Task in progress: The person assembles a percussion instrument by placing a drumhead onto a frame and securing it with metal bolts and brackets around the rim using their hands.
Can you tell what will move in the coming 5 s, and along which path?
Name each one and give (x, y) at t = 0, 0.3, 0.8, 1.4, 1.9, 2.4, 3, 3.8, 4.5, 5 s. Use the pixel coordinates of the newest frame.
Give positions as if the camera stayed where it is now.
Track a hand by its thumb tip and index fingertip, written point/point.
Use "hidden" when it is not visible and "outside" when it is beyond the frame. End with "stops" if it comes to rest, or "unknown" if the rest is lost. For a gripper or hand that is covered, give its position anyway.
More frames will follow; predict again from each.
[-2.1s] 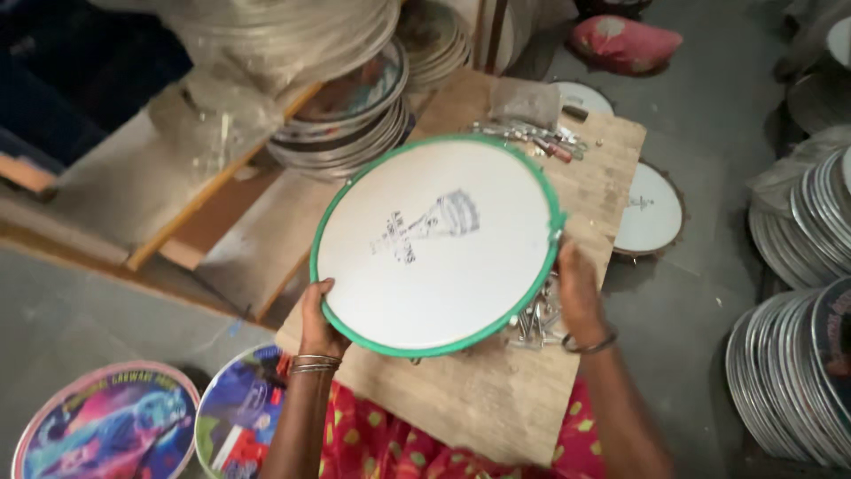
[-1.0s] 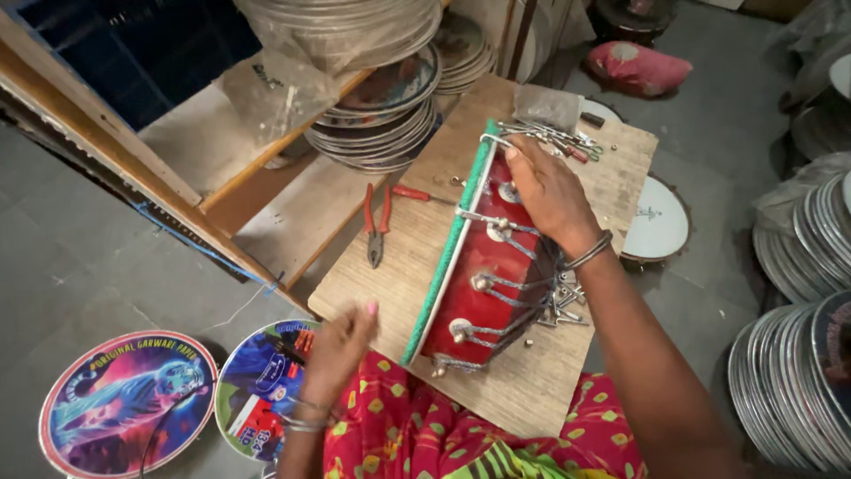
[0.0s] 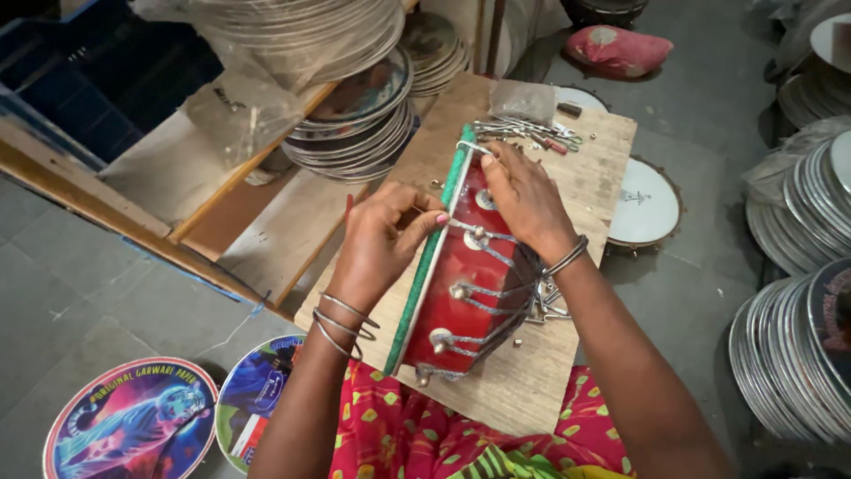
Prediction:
metal hook bolt: (463, 226) (461, 226) (456, 217) (451, 215) (446, 212) (446, 212) (443, 204) (435, 199) (456, 206) (462, 202)
small metal nut: (517, 342) (517, 342) (517, 342) (517, 342) (517, 342) (522, 349) (529, 243) (448, 210) (467, 218) (481, 212)
left hand: (443, 219)/(435, 207) (448, 219)/(440, 207) (442, 198)/(423, 202) (463, 207)/(435, 159) (476, 248)/(413, 163) (440, 215)/(398, 150) (439, 214)/(406, 196) (436, 208)/(410, 197) (456, 219)/(430, 203) (459, 213)/(434, 196)
right hand: (489, 162)/(489, 147) (488, 164)/(489, 144) (489, 162)/(494, 154) (486, 165)/(494, 159) (548, 271)/(543, 271) (522, 357)/(518, 348) (538, 238)/(540, 217) (485, 215)/(487, 199) (503, 217)/(502, 209) (504, 223)/(505, 208)

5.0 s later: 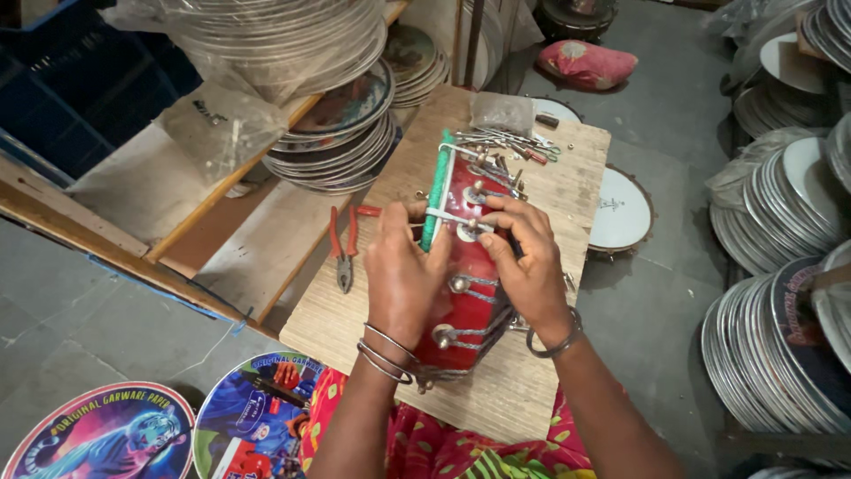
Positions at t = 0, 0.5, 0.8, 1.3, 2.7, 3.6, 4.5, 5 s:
right hand: (488, 235)/(488, 221) (480, 230)/(484, 226) (478, 238)/(479, 219) (483, 215)/(479, 212) (478, 233)/(482, 220) (484, 231)/(486, 223) (481, 243)/(489, 226) (482, 236)/(483, 226)

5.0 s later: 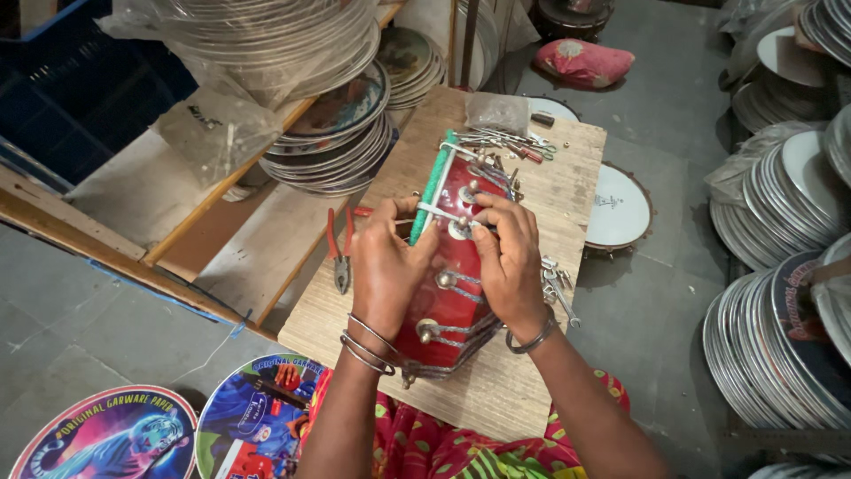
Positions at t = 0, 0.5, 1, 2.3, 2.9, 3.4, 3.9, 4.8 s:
metal hook bolt: (440, 213) (441, 213) (444, 215) (448, 215) (448, 217) (450, 221) (450, 211) (442, 191)
left hand: (437, 224)/(422, 208) (437, 223)/(421, 206) (438, 225)/(425, 206) (443, 226)/(427, 207) (445, 227)/(428, 205) (445, 233)/(431, 210) (443, 227)/(430, 203) (387, 205)/(369, 176)

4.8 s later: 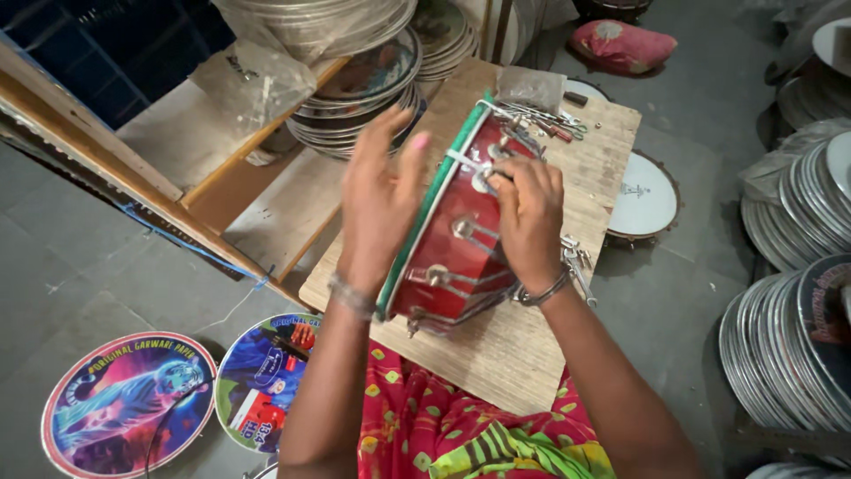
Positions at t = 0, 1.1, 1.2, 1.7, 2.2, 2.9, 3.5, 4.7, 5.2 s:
red drum with green-rimmed white head: (459, 226) (455, 237) (452, 240) (458, 235) (461, 227) (468, 247) (462, 252) stops
metal hook bolt: hidden hidden hidden hidden hidden (585, 159) (494, 186) stops
left hand: (418, 150)/(402, 120) (441, 164)/(430, 186) (439, 166)/(426, 184) (427, 178)/(418, 150) (438, 174)/(424, 160) (481, 194)/(480, 172) (471, 197)/(472, 171) (481, 201)/(477, 172) (477, 194)/(472, 175)
right hand: (497, 177)/(497, 169) (471, 219)/(473, 207) (470, 219)/(470, 207) (588, 228)/(581, 222) (570, 272)/(571, 270) (623, 127)/(626, 103) (495, 150)/(483, 144) (496, 166)/(490, 162) (488, 172)/(484, 160)

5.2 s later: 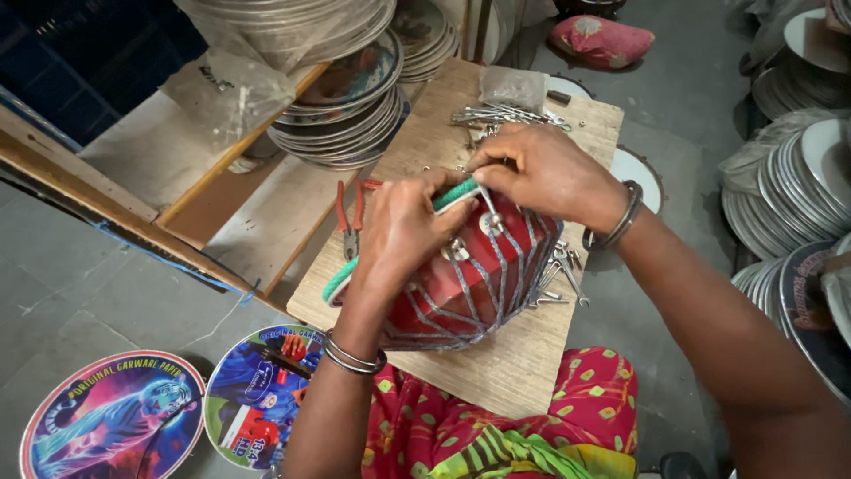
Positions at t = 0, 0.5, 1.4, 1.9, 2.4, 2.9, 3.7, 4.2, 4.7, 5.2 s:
red drum with green-rimmed white head: (455, 263) (457, 263) (464, 240) (451, 245) (457, 244) (465, 250) (479, 255) stops
metal hook bolt: (487, 201) (483, 187) (446, 171) (421, 180) (427, 172) (442, 181) (464, 190) stops
small metal nut: hidden hidden hidden hidden (548, 222) (484, 195) (500, 200) stops
left hand: (470, 204)/(463, 184) (471, 197)/(473, 154) (432, 179)/(424, 151) (414, 189)/(400, 160) (421, 179)/(403, 157) (437, 192)/(417, 172) (460, 200)/(437, 181) (456, 195)/(432, 180) (458, 196)/(436, 176) (453, 200)/(437, 161)
right hand: (480, 180)/(475, 168) (494, 161)/(475, 139) (599, 249)/(590, 241) (539, 280)/(540, 275) (548, 229)/(544, 223) (493, 203)/(492, 187) (507, 204)/(504, 191) (505, 200)/(503, 192) (501, 204)/(505, 192) (498, 212)/(507, 193)

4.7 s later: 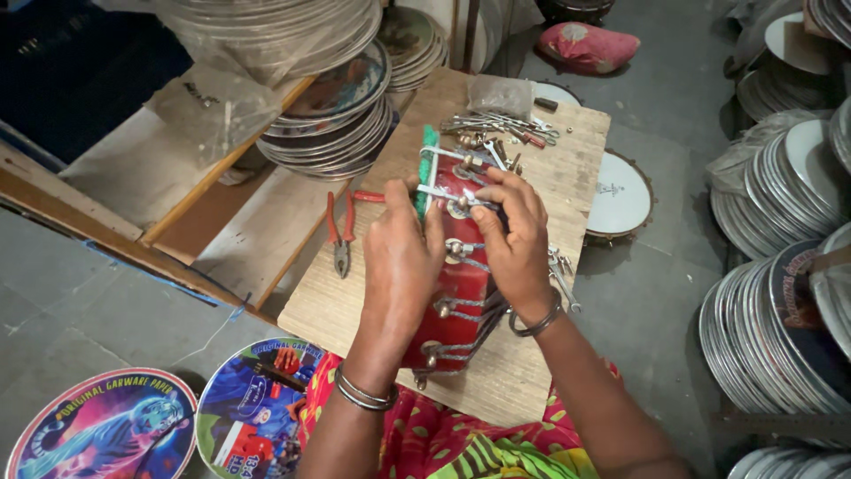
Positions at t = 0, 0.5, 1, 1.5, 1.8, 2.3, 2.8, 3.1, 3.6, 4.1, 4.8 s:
right hand: (476, 209)/(480, 198) (474, 217)/(481, 198) (476, 210)/(483, 199) (480, 206)/(481, 195) (480, 206)/(481, 194) (476, 214)/(481, 197) (477, 210)/(481, 194) (478, 211)/(483, 196) (480, 204)/(482, 194) (487, 192)/(528, 141) (475, 203)/(477, 189)

